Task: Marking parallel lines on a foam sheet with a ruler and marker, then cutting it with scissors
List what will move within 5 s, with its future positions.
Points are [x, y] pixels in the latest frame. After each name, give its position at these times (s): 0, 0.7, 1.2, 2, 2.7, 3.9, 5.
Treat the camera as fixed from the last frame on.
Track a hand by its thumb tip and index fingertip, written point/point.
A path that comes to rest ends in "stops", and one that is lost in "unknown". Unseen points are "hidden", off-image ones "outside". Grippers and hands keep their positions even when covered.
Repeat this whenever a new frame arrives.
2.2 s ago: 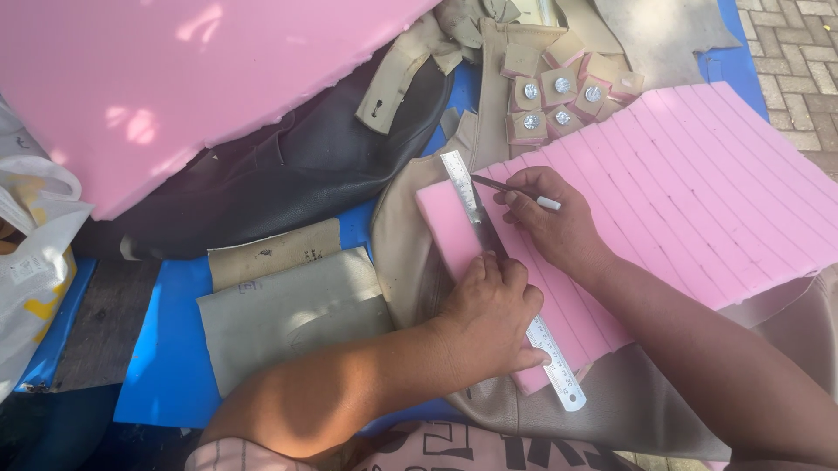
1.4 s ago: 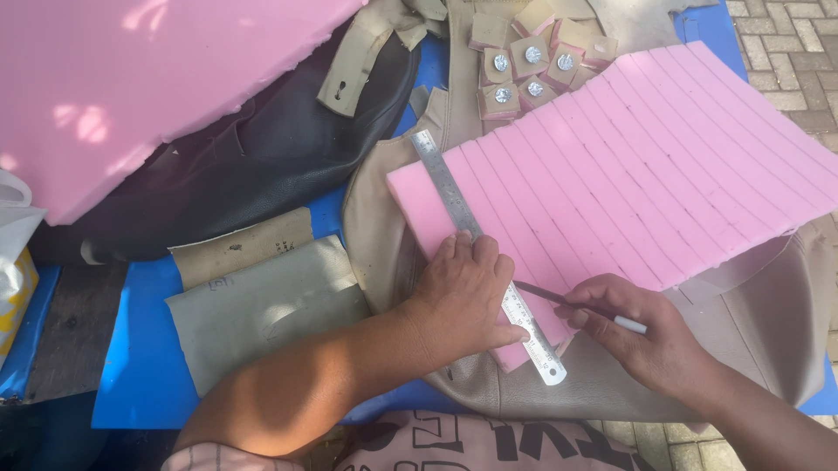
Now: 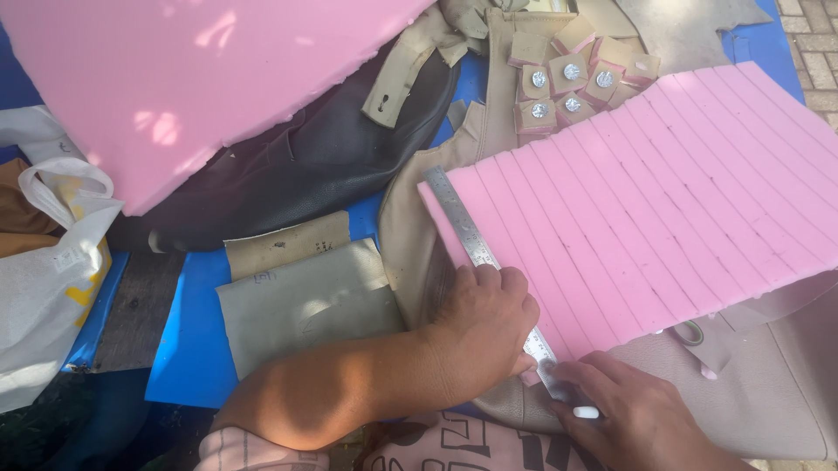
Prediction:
steel ruler: [501, 288] [506, 297] [508, 298] [505, 299] [502, 296] [509, 312] [527, 314]
black marker with white end: [574, 403] [618, 391] [607, 239] [498, 185] [578, 301] [662, 332] outside
shaped pink foam panel with drawn lines: [642, 209] [642, 209] [642, 209] [642, 209] [642, 209] [672, 207] [733, 78]
left hand: [531, 361]/[509, 311] [524, 345]/[512, 300] [520, 346]/[489, 260] [518, 343]/[486, 256] [516, 346]/[483, 264] [509, 290]/[501, 297] [536, 321]/[534, 232]
right hand: [553, 402]/[554, 373] [598, 390]/[577, 373] [594, 252]/[602, 241] [495, 192]/[497, 180] [572, 308]/[566, 305] [651, 338]/[637, 292] outside

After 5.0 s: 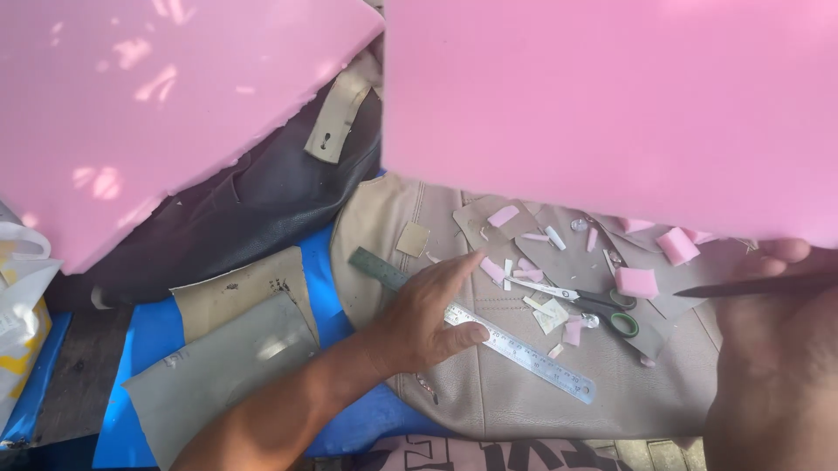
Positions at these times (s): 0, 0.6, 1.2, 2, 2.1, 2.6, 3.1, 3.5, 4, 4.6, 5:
steel ruler: [471, 324] [491, 330] [486, 334] [505, 349] [532, 330] [576, 239] [642, 217] [581, 275] [561, 276] [566, 269] [571, 277]
black marker with white end: [779, 285] [569, 300] [524, 358] [614, 376] [647, 369] [643, 308] [688, 303] [605, 313] [580, 324] [583, 323] [673, 323]
shaped pink foam panel with drawn lines: [622, 98] [438, 183] [380, 154] [425, 176] [425, 176] [425, 179] [434, 238] [385, 329] [380, 314] stops
left hand: [476, 330]/[473, 247] [397, 247]/[387, 214] [383, 242]/[389, 222] [378, 206]/[394, 184] [387, 181]/[404, 163] [431, 107]/[416, 72] [432, 116]/[413, 139] [387, 214]/[366, 225] [530, 298]/[531, 242] [542, 300]/[545, 243] [539, 299]/[543, 243]
right hand: [811, 230]/[816, 235] [533, 322]/[518, 326] [517, 365]/[490, 328] [594, 392]/[559, 350] [614, 384]/[581, 338] [606, 315]/[599, 278] [641, 299]/[644, 259] [589, 314]/[585, 283] [569, 323]/[566, 293] [573, 324]/[570, 287] [645, 338]/[652, 291]

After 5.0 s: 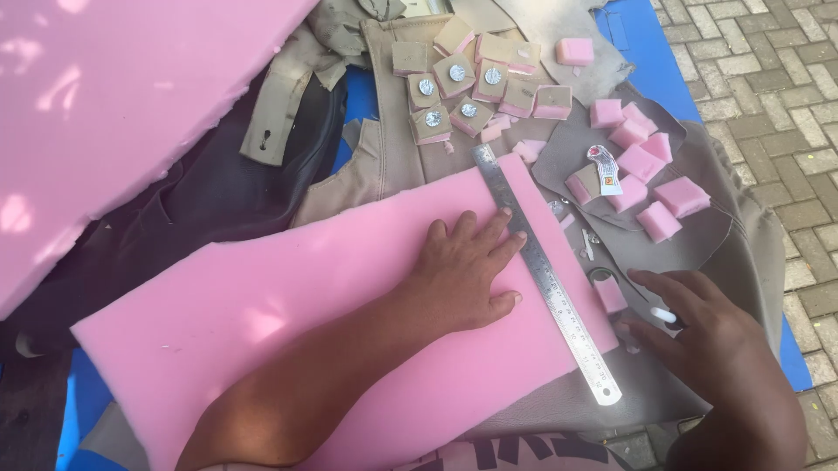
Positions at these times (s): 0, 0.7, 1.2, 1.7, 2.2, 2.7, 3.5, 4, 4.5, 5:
black marker with white end: [656, 310] [591, 319] [622, 299] [590, 152] [558, 163] [560, 178] [567, 186] [585, 229] [598, 251] [646, 340]
right hand: [628, 327]/[633, 278] [566, 325]/[567, 292] [601, 301]/[581, 276] [572, 157]/[578, 148] [538, 168]/[542, 153] [542, 178]/[539, 172] [552, 188]/[543, 184] [571, 235]/[558, 230] [586, 253]/[574, 251] [623, 336]/[618, 344]

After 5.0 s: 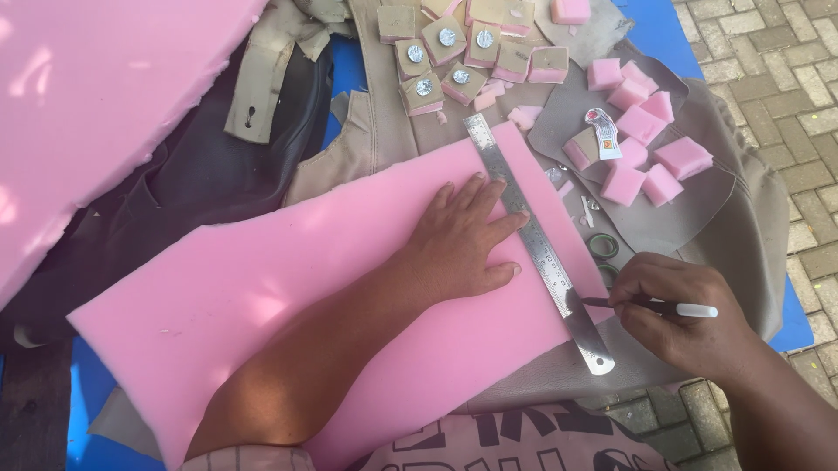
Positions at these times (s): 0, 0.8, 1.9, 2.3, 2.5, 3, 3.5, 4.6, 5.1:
steel ruler: [538, 245] [504, 243] stops
black marker with white end: [649, 306] [690, 308] [532, 149] [506, 144] [505, 147] [536, 196] [537, 199] [601, 277] [616, 328]
left hand: [510, 268]/[521, 216] [484, 271]/[487, 215] [481, 275]/[486, 221] [480, 272]/[484, 222] stops
right hand: [626, 304]/[621, 311] [660, 296]/[653, 300] [515, 156]/[516, 143] [490, 149]/[488, 139] [489, 150]/[485, 141] [517, 194]/[512, 192] [520, 200]/[516, 197] [570, 278]/[573, 286] [588, 323]/[589, 334]

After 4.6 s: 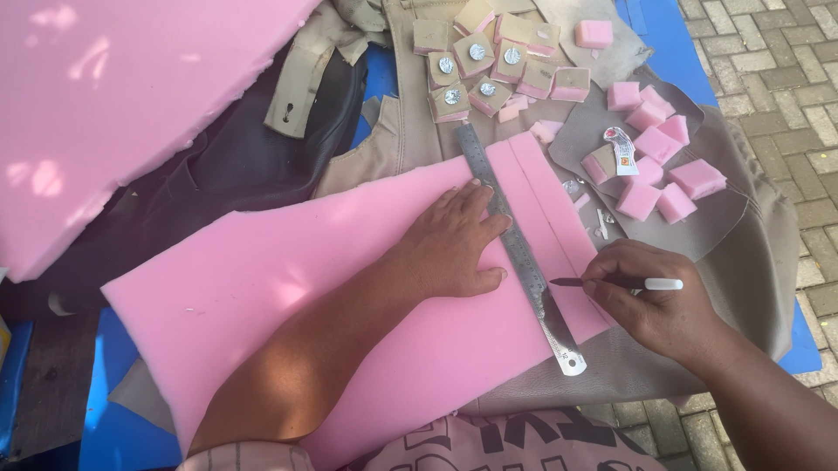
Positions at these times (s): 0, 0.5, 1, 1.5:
steel ruler: [519, 249] [517, 248] [520, 250] [502, 254]
black marker with white end: [617, 283] [630, 331] [654, 294] [620, 245]
left hand: [494, 272]/[501, 224] [494, 271]/[499, 225] [495, 271]/[500, 225] [479, 275]/[479, 234]
right hand: [586, 282]/[589, 290] [603, 326]/[603, 336] [623, 298]/[610, 288] [586, 270]/[593, 242]

